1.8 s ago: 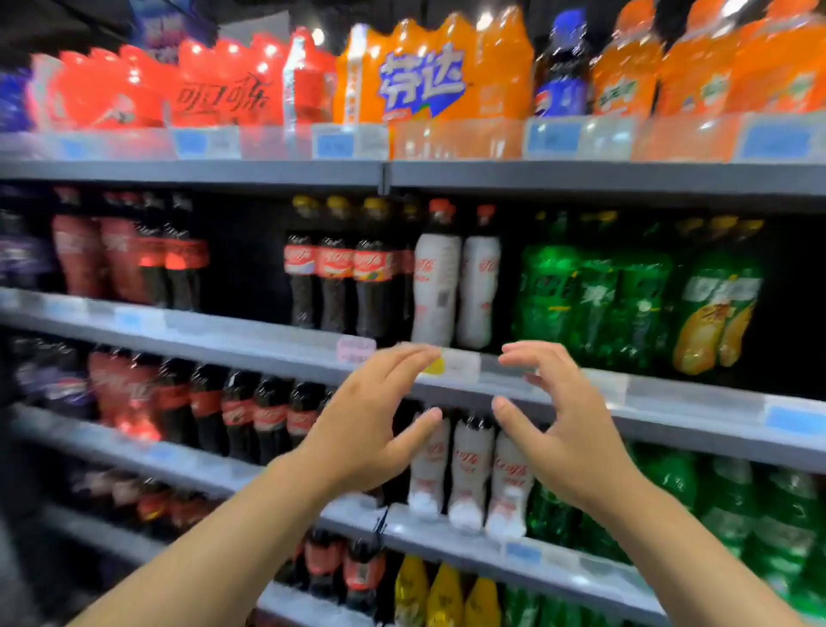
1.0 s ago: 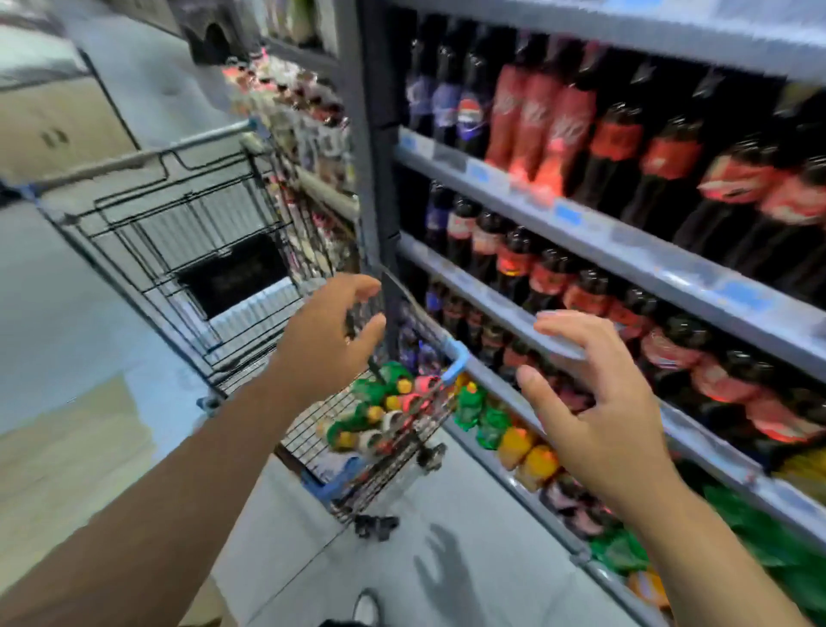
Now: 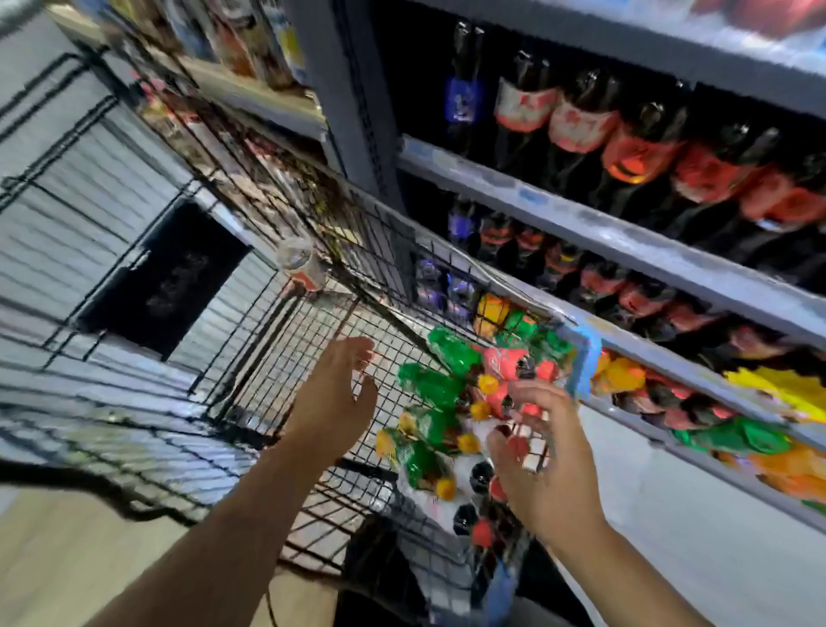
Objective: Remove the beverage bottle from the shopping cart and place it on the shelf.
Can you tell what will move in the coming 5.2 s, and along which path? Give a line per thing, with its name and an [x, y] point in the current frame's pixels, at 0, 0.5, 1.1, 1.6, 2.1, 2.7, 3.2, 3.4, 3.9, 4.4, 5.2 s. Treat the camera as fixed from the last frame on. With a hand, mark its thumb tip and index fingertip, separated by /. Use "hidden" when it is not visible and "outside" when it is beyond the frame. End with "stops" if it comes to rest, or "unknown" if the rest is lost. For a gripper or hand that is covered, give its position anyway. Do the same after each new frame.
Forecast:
green Sprite tea bottle with yellow cap: [456, 354] [465, 365] [469, 353] [468, 359] [501, 395] [512, 404] [508, 400] [495, 413] [498, 458] [788, 513] hidden
green Sprite tea bottle with yellow cap: [435, 388] [435, 388] [435, 388] [435, 388] [435, 388] [449, 395] [423, 379] [405, 375] [375, 410] [750, 563] hidden
left hand: [366, 377]/[371, 346] [457, 373]/[478, 340] [477, 353]/[478, 351] [472, 329]/[480, 317] [457, 338]/[467, 323] [440, 408]/[459, 385] [434, 393]/[441, 362] [419, 388]/[422, 351] [416, 379]/[437, 350] outside/[752, 374] unknown
right hand: [489, 426]/[508, 393] [500, 410]/[519, 395] [501, 419]/[520, 398] [445, 388]/[492, 353] [456, 405]/[499, 383] [467, 406]/[506, 389] [463, 404]/[502, 385] [448, 420]/[488, 396] [434, 475]/[499, 421] outside unknown

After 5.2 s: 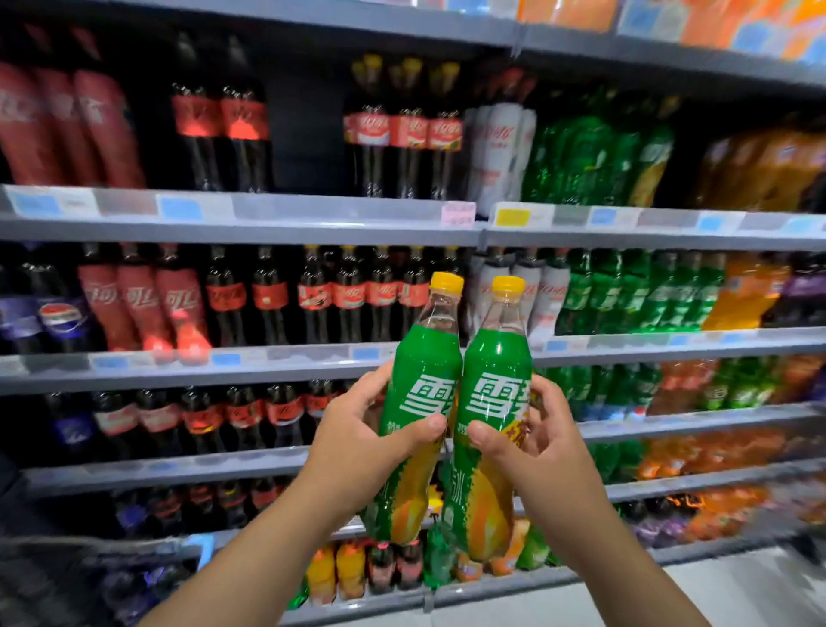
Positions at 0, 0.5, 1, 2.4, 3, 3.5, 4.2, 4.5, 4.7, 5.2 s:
green Sprite tea bottle with yellow cap: [490, 419] [598, 311] [643, 205] [757, 156] [713, 166] [693, 162] [679, 162] [689, 160] [700, 153] [700, 153]
green Sprite tea bottle with yellow cap: [417, 410] [517, 276] [576, 178] [785, 129] [711, 157] [692, 160] [665, 164] stops
left hand: [445, 426]/[424, 358] [518, 289]/[488, 236] [575, 197]/[546, 154] [754, 159]/[769, 112] [686, 175]/[702, 130] [681, 173]/[679, 134] [665, 173]/[641, 143] [664, 185]/[639, 160] stops
right hand: [472, 433]/[502, 371] [580, 312]/[624, 290] [623, 219]/[665, 209] [729, 178]/[769, 163] [694, 179]/[721, 162] [678, 173]/[699, 164] [676, 187]/[684, 184] [684, 176]/[691, 178] [679, 169]/[685, 163] [663, 189]/[670, 181]

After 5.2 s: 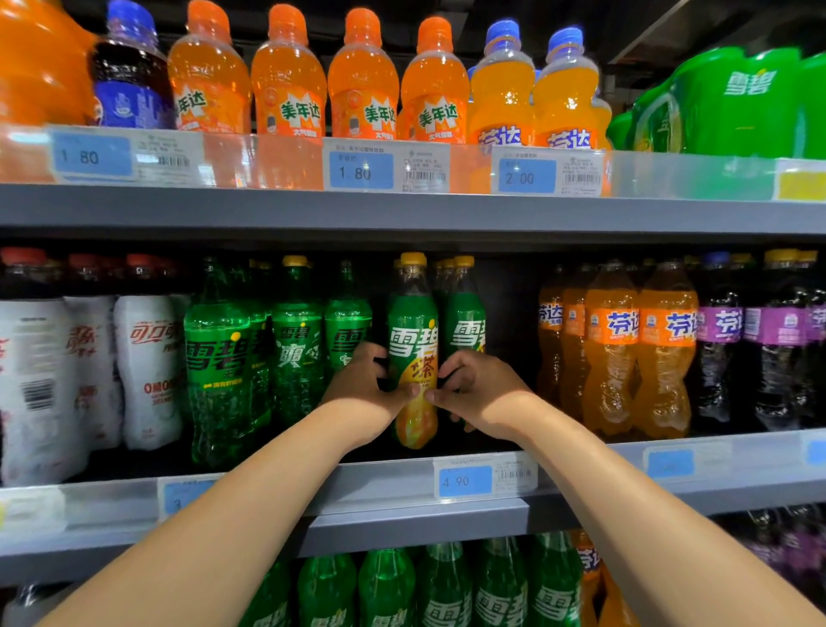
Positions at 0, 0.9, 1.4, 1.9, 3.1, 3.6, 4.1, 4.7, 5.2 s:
left hand: [418, 383]/[387, 354] [392, 377]/[384, 337] [361, 397]/[354, 360] [316, 399]/[312, 357] unknown
right hand: [423, 394]/[437, 378] [442, 364]/[445, 352] [394, 392]/[400, 372] [391, 405]/[394, 372] unknown

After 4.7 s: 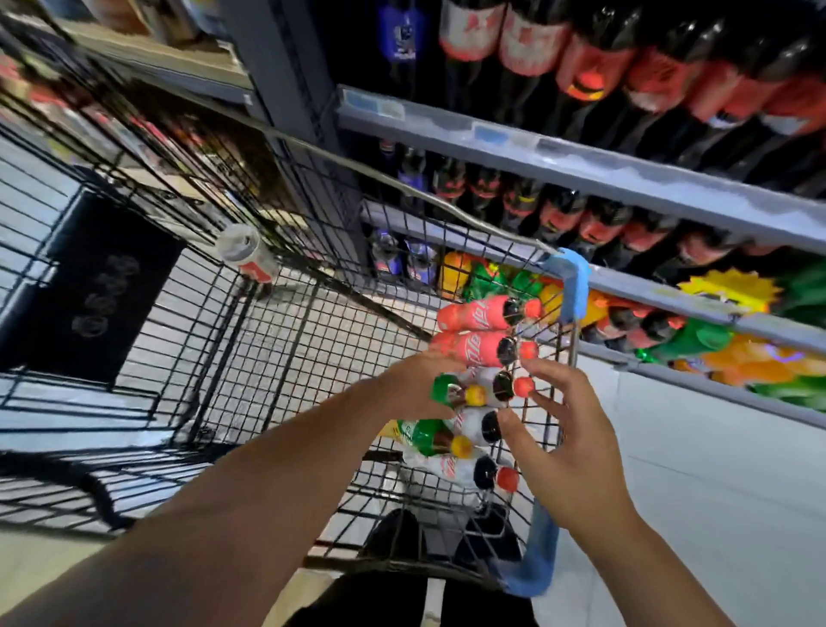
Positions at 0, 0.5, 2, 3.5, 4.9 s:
green Sprite tea bottle with yellow cap: [443, 390] [440, 390] [510, 388] outside hidden
left hand: [451, 413]/[462, 364] [443, 407]/[456, 370] [409, 447]/[423, 402] unknown
right hand: [500, 408]/[521, 367] [495, 419]/[506, 387] [466, 428]/[497, 381] unknown

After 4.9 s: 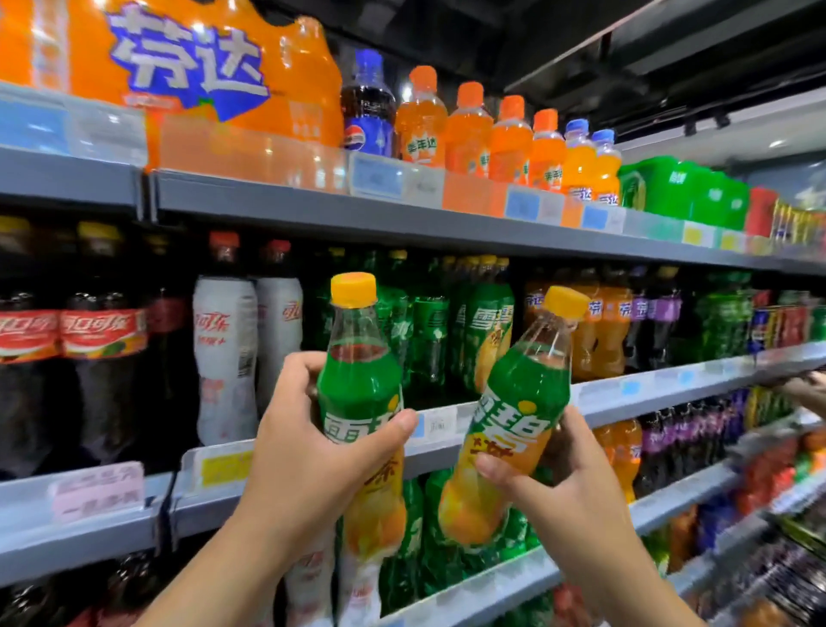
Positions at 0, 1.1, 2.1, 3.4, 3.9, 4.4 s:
green Sprite tea bottle with yellow cap: [511, 420] [557, 327] [511, 327] [515, 326] stops
green Sprite tea bottle with yellow cap: [364, 416] [558, 312] [525, 330] [523, 328] [515, 329] [530, 328]
left hand: [411, 424]/[355, 374] [586, 312]/[546, 290] [549, 321]/[512, 307] [551, 335]/[484, 309] [535, 333]/[489, 322] [531, 322]/[487, 342]
right hand: [470, 471]/[508, 406] [554, 354]/[559, 326] [515, 340]/[519, 327] [520, 354]/[519, 329] stops

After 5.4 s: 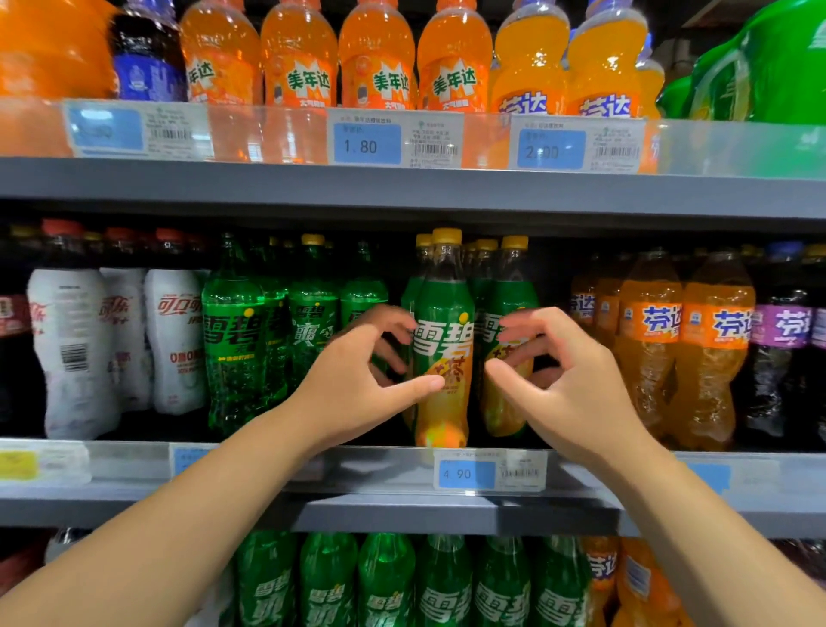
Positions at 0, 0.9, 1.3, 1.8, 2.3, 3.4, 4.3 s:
green Sprite tea bottle with yellow cap: [443, 343] [423, 341] [426, 343] stops
left hand: [445, 375]/[419, 341] [433, 394]/[400, 292] [436, 396]/[403, 294] [443, 403]/[406, 299] [436, 388]/[402, 302] [412, 408]/[391, 332] outside
right hand: [490, 363]/[502, 324] [501, 361]/[543, 313] [495, 377]/[517, 331] [492, 385]/[509, 334] [497, 386]/[508, 336] [500, 404]/[507, 350] outside

